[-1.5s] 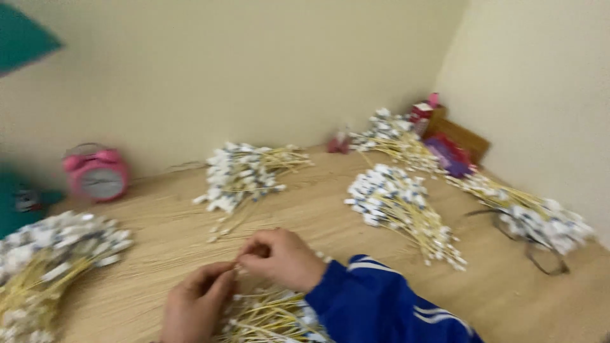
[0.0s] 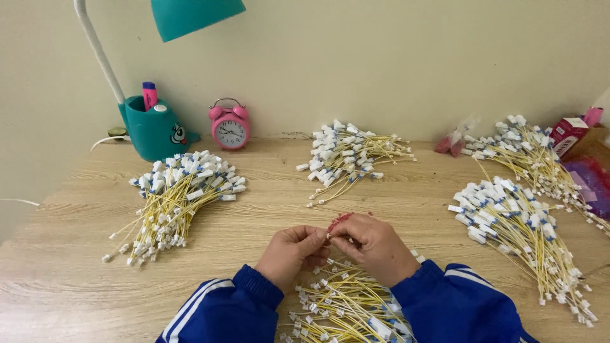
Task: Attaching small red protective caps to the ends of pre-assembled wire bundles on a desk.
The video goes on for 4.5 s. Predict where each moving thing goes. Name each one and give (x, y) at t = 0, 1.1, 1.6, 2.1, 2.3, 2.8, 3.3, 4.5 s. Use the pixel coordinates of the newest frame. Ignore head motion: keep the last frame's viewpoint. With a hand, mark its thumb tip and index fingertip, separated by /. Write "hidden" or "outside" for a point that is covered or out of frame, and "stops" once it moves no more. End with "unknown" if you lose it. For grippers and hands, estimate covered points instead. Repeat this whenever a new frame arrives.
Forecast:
yellow wire with white connectors: (330, 237) (331, 238) (329, 239) (347, 241) (345, 240) (384, 221) (356, 183) hidden
left hand: (324, 232)/(324, 239) (325, 234)/(325, 241) (323, 234)/(323, 243) (326, 238)/(327, 243) (327, 237)/(328, 246) (325, 257)/(326, 248) (350, 269)/(351, 265) (312, 233)/(318, 221)
right hand: (332, 240)/(332, 239) (331, 239)/(330, 234) (329, 240)/(327, 237) (331, 244)/(331, 243) (332, 240)/(330, 246) (378, 224)/(374, 229) (367, 179)/(372, 174) (387, 241)/(376, 237)

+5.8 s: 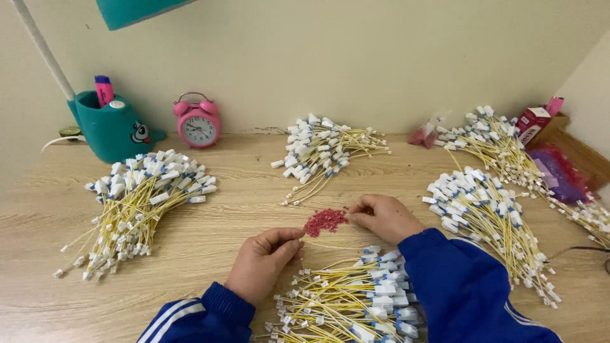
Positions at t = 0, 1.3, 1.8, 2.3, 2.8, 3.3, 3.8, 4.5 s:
yellow wire with white connectors: (335, 248) (337, 247) (337, 247) (337, 247) (335, 248) (317, 242) stops
small red cap: hidden hidden hidden (348, 214) (346, 210) (319, 230) (310, 235) (310, 235)
right hand: (351, 219)/(352, 217) (357, 207)/(358, 211) (351, 207)/(354, 213) (348, 219)/(350, 218) (348, 205)/(351, 213) (323, 234)/(319, 232) (317, 240)/(317, 239) (316, 240)/(312, 239)

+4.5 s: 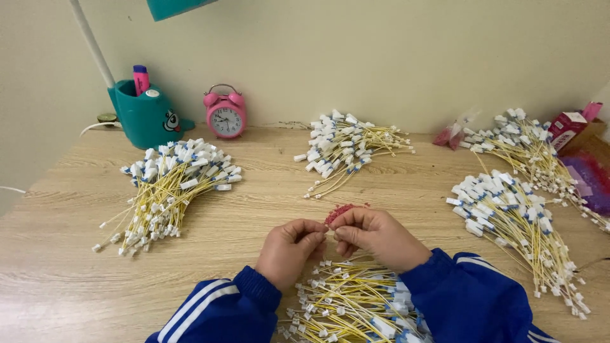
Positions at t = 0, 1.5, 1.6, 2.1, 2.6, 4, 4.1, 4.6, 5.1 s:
left hand: (321, 235)/(326, 233) (319, 236)/(310, 225) (318, 236)/(310, 224) (320, 237)/(311, 226) (317, 234)/(312, 226) (317, 236)/(312, 222) stops
right hand: (337, 232)/(333, 231) (326, 236)/(322, 234) (330, 233)/(321, 233) (328, 235)/(326, 236) (323, 237)/(321, 234) (327, 233)/(326, 235) (327, 235)/(328, 235) (325, 235)/(322, 233) (327, 234)/(321, 234)

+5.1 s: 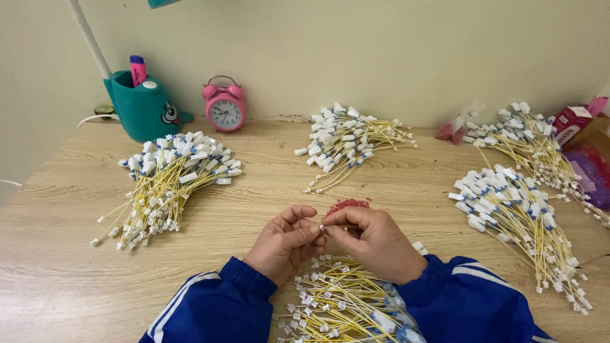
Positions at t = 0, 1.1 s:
yellow wire with white connectors: (343, 227) (327, 222)
right hand: (328, 229)/(322, 228) (343, 233)/(333, 226)

